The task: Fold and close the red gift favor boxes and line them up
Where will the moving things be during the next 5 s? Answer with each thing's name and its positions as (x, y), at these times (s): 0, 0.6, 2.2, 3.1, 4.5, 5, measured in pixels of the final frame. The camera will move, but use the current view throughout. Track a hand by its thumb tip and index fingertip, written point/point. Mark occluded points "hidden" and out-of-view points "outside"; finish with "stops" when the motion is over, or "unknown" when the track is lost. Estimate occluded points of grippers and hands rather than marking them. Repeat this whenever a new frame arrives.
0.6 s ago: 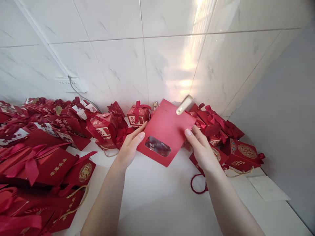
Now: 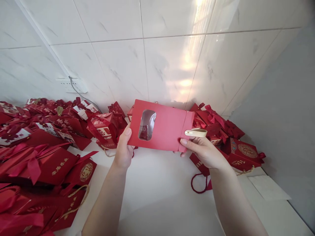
red window gift box with gold strap: (161, 127) (161, 133) (158, 144) (162, 149) (150, 112) (159, 131)
right hand: (180, 140)/(178, 142) (185, 147)/(182, 153) (196, 144)/(192, 142) (186, 163)/(191, 169) (196, 130)/(197, 112) (183, 140)/(182, 118)

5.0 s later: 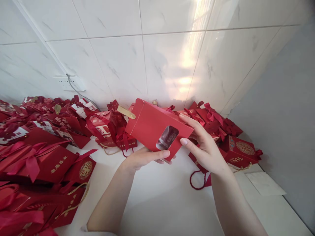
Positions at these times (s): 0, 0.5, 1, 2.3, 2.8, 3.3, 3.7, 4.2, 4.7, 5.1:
red window gift box with gold strap: (157, 129) (157, 125) (159, 124) (159, 124) (161, 116) (148, 115) (143, 116) (143, 120) (144, 118) (152, 114)
left hand: (171, 151)/(174, 150) (164, 148)/(164, 143) (162, 145)/(164, 148) (161, 145)/(162, 152) (153, 131)/(151, 119) (133, 122)/(153, 118) (133, 124)/(146, 120) (135, 126)/(145, 119) (136, 125)/(148, 120) (143, 126)/(154, 125)
right hand: (182, 138)/(181, 116) (180, 139)/(178, 120) (178, 137)/(176, 123) (179, 137)/(176, 125) (180, 135)/(177, 119) (175, 146)/(168, 136) (182, 139)/(176, 140) (178, 140)/(174, 142) (178, 139)/(174, 143) (181, 137)/(177, 142)

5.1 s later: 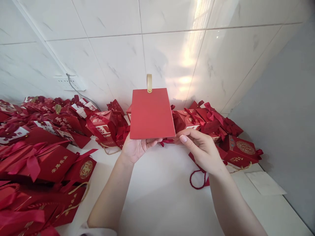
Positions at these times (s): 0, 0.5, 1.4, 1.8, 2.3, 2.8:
red window gift box with gold strap: (152, 114) (150, 113) (161, 112) (154, 136) (162, 131) (152, 148)
left hand: (143, 126)/(154, 125) (147, 128)/(149, 117) (154, 139)/(139, 112) (138, 146)/(136, 124) (147, 148)/(149, 130) (146, 151)/(149, 137)
right hand: (181, 137)/(177, 142) (175, 138)/(178, 117) (189, 124)/(186, 113) (208, 118)/(204, 108) (177, 137)/(174, 126) (173, 142)/(170, 139)

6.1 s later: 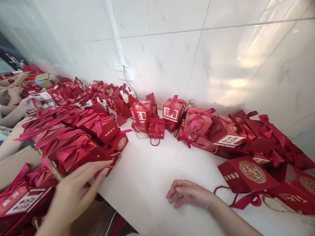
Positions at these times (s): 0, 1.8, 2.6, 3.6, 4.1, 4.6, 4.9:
plain red gift box with dark red strap: hidden hidden (206, 157) (183, 156) stops
red box with gold emblem and red cord: (248, 175) (248, 175) (248, 175) (248, 175) (238, 151) (231, 139) (229, 139)
red hexagonal box with white label: (261, 156) (261, 156) (261, 156) (261, 156) (259, 149) (257, 142) (253, 144)
left hand: (117, 168)/(122, 160) (165, 124)/(167, 120) (180, 154)/(184, 131) (180, 158)/(180, 151) stops

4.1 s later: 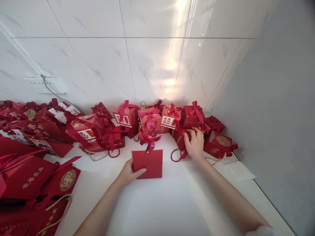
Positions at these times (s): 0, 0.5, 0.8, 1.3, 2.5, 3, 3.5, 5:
red box with gold emblem and red cord: (185, 140) (180, 132) stops
red box with gold emblem and tan rope: (220, 145) (220, 145) (220, 145) (221, 147) (224, 119) (215, 111) (212, 109) (212, 109)
red gift box with ribbon bow: (192, 116) (192, 116) (192, 116) (192, 116) (192, 116) (192, 116) (192, 116) (187, 109)
right hand: (186, 134)/(187, 131) (194, 130)/(205, 124) (191, 133)/(201, 125) (223, 146)/(235, 139) (214, 123)/(236, 118) (213, 119)/(225, 115) (202, 124)/(206, 118) (182, 106)/(188, 101)

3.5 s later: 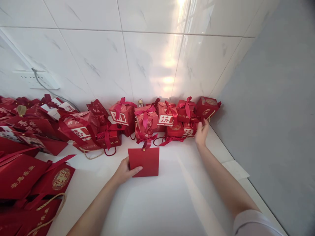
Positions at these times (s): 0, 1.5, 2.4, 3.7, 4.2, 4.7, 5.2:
plain red gift box with dark red strap: (144, 162) (144, 162) (145, 162) (145, 163) (140, 148) (137, 126) (139, 132)
red hexagonal box with white label: (166, 114) (166, 114) (166, 114) (175, 103) (174, 108) stops
red gift box with ribbon bow: (186, 110) (184, 108) (188, 107) (191, 106) stops
red hexagonal box with white label: (191, 128) (198, 129) stops
left hand: (141, 167)/(141, 159) (141, 167)/(141, 158) (141, 168)/(141, 158) (141, 168)/(141, 158) (133, 150)/(135, 143) (120, 124)/(130, 125) (134, 130)/(134, 121)
right hand: (199, 124)/(203, 118) (180, 105)/(185, 100) (183, 103)/(189, 94) (174, 105)/(187, 97) (164, 120)/(159, 118) (151, 124)/(145, 124) (142, 143)/(141, 124)

